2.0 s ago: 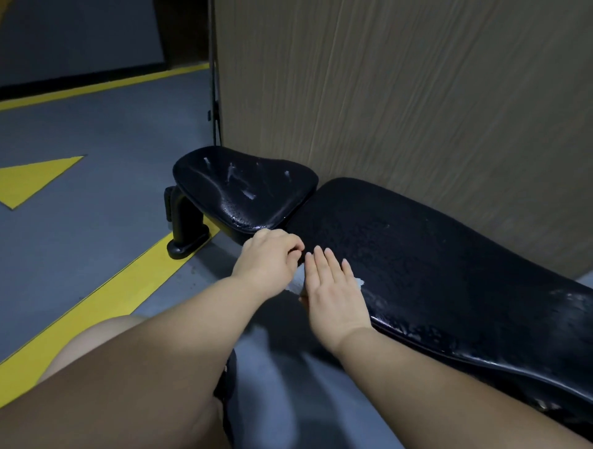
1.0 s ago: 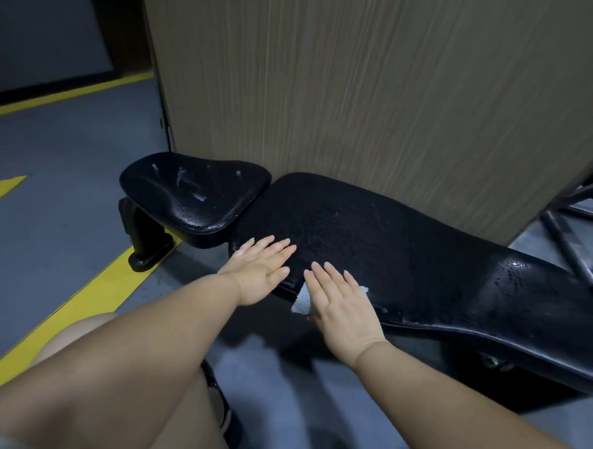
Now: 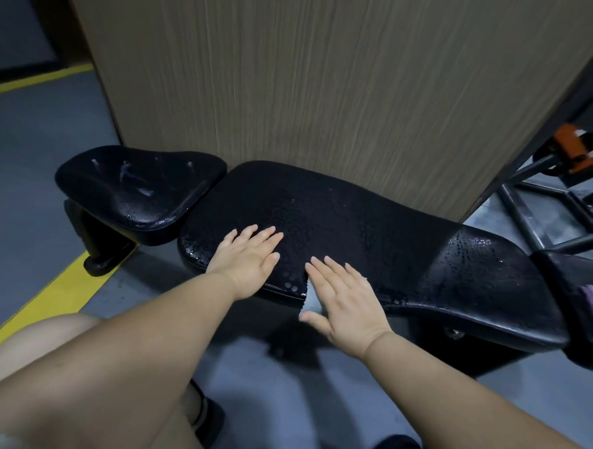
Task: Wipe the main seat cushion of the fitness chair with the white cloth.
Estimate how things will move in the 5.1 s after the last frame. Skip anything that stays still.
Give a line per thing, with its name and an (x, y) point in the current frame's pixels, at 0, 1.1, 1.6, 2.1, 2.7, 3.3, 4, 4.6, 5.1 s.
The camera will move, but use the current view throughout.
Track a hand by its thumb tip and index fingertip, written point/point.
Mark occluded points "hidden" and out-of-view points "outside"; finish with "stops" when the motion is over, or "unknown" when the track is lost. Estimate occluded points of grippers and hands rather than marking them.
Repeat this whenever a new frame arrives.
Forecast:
white cloth: (313, 298) (349, 300) (394, 300) (319, 296) (415, 302) (396, 300) (390, 299) (511, 326) (407, 302)
left hand: (275, 249)/(280, 228) (275, 248)/(281, 226) (275, 248)/(280, 227) (275, 249)/(280, 227) (275, 248)/(281, 226) (339, 268)/(340, 243) (382, 276)/(381, 248) stops
right hand: (297, 312)/(312, 268) (345, 338)/(350, 273) (384, 346)/(396, 279) (314, 319)/(313, 255) (407, 349)/(416, 280) (390, 348)/(396, 277) (373, 320)/(389, 254) (478, 352)/(511, 292) (405, 342)/(406, 274)

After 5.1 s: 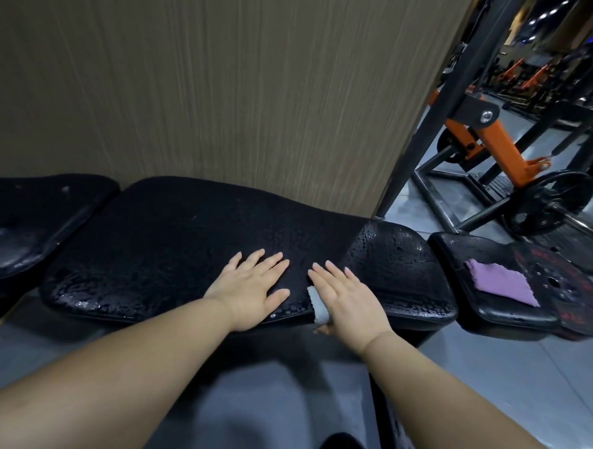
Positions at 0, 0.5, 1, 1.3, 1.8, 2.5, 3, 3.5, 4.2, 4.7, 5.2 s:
white cloth: (319, 305) (416, 310) (335, 303) (401, 311) (423, 302) (432, 279) (415, 239) (428, 264) (423, 247) (417, 238) (435, 273)
left hand: (286, 286)/(287, 255) (285, 287)/(286, 256) (287, 286)/(287, 255) (287, 286)/(288, 255) (288, 285)/(288, 254) (300, 279)/(304, 246) (320, 262)/(319, 234) stops
right hand: (320, 346)/(315, 278) (394, 342)/(408, 274) (331, 336)/(327, 269) (398, 351)/(392, 280) (392, 335)/(431, 267) (420, 278)/(446, 267) (403, 237)/(425, 231) (416, 261)/(442, 257) (406, 241)/(435, 250) (405, 233)/(425, 241) (419, 269)/(446, 272)

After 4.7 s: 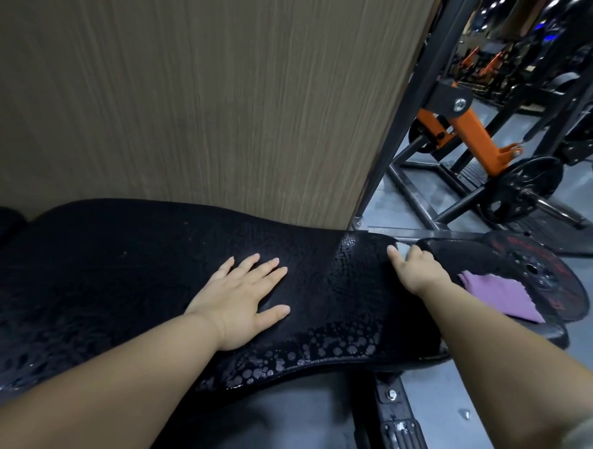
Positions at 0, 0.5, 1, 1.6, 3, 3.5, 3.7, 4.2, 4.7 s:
white cloth: (403, 249) (428, 292) (411, 255) (411, 267) (356, 232) (354, 229) (335, 228) (293, 223) (342, 226)
left hand: (289, 306)/(287, 260) (290, 305)/(288, 260) (289, 305)/(288, 259) (290, 303)/(287, 258) (291, 299)/(289, 256) (291, 300)/(288, 257) (291, 300)/(288, 258) (273, 294)/(270, 254) (168, 267)/(174, 230)
right hand: (389, 246)/(412, 251) (410, 291)/(439, 288) (386, 251)/(423, 262) (391, 272)/(421, 261) (298, 222)/(307, 225) (363, 225)/(364, 232) (342, 222)/(345, 231) (299, 221)/(303, 230) (348, 222)/(353, 227)

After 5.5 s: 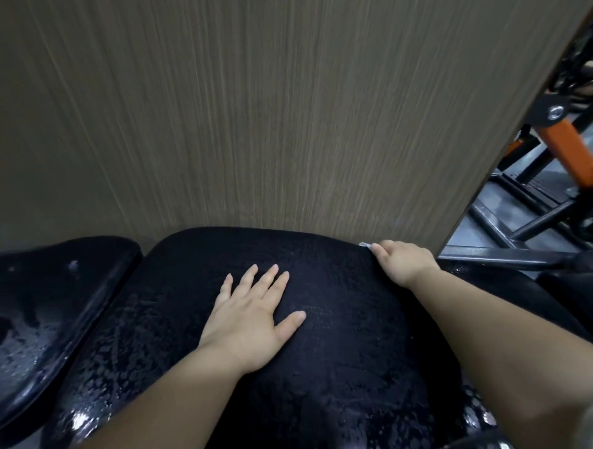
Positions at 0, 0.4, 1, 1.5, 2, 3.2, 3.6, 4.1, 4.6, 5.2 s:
white cloth: (366, 245) (389, 251) (321, 234) (383, 250) (308, 231) (254, 226) (304, 230) (282, 228) (229, 227) (259, 227)
left hand: (306, 308)/(287, 263) (299, 310)/(284, 267) (299, 310)/(286, 266) (277, 297)/(263, 257) (272, 299)/(265, 253) (246, 293)/(231, 254) (243, 295)/(229, 256) (209, 293)/(195, 256) (208, 293)/(194, 257) (186, 301)/(171, 261)
right hand: (375, 242)/(378, 253) (395, 245)/(401, 253) (327, 230)/(335, 241) (390, 246)/(398, 256) (310, 229)/(322, 235) (254, 224)/(268, 230) (308, 230)/(318, 238) (282, 225)/(298, 236) (230, 229)/(239, 235) (258, 226)/(272, 236)

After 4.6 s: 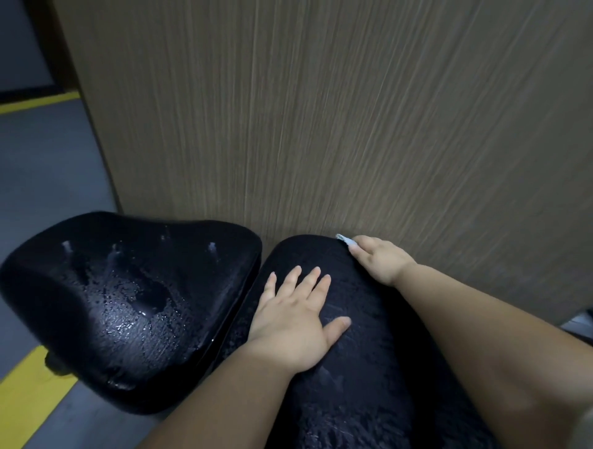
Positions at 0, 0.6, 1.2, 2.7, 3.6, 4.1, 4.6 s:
white cloth: (347, 241) (375, 248) (312, 233) (269, 256) (286, 247) (304, 324) (312, 260)
left hand: (347, 311)/(327, 267) (326, 313)/(307, 266) (322, 314)/(304, 267) (322, 313)/(305, 267) (308, 290)/(299, 271) (298, 292)/(306, 271) (316, 265)/(311, 236)
right hand: (350, 244)/(352, 251) (378, 247)/(384, 260) (317, 235)/(314, 237) (269, 246)/(261, 260) (292, 257)/(277, 241) (316, 339)/(299, 300) (322, 276)/(312, 249)

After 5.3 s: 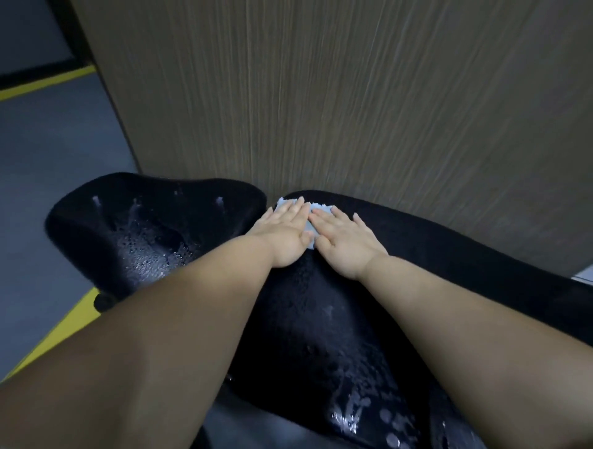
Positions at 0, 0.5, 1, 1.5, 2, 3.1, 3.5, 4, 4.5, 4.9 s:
white cloth: (309, 218) (276, 309) (300, 372) (346, 303) (362, 248) (369, 219) (379, 278) (431, 401) (411, 383) (428, 327)
left hand: (307, 228)/(305, 201) (275, 326)/(272, 276) (302, 394)/(295, 328) (349, 320)/(341, 276) (364, 258)/(356, 228) (372, 226)/(367, 202) (377, 294)/(375, 256) (425, 423)/(420, 358) (410, 386)/(416, 332) (420, 330)/(428, 289)
right hand: (320, 233)/(309, 209) (290, 333)/(274, 290) (313, 400)/(294, 343) (357, 323)/(346, 286) (372, 259)/(362, 233) (383, 221)/(370, 208) (395, 295)/(382, 262) (452, 433)/(429, 372) (431, 391)/(424, 332) (438, 327)/(438, 286)

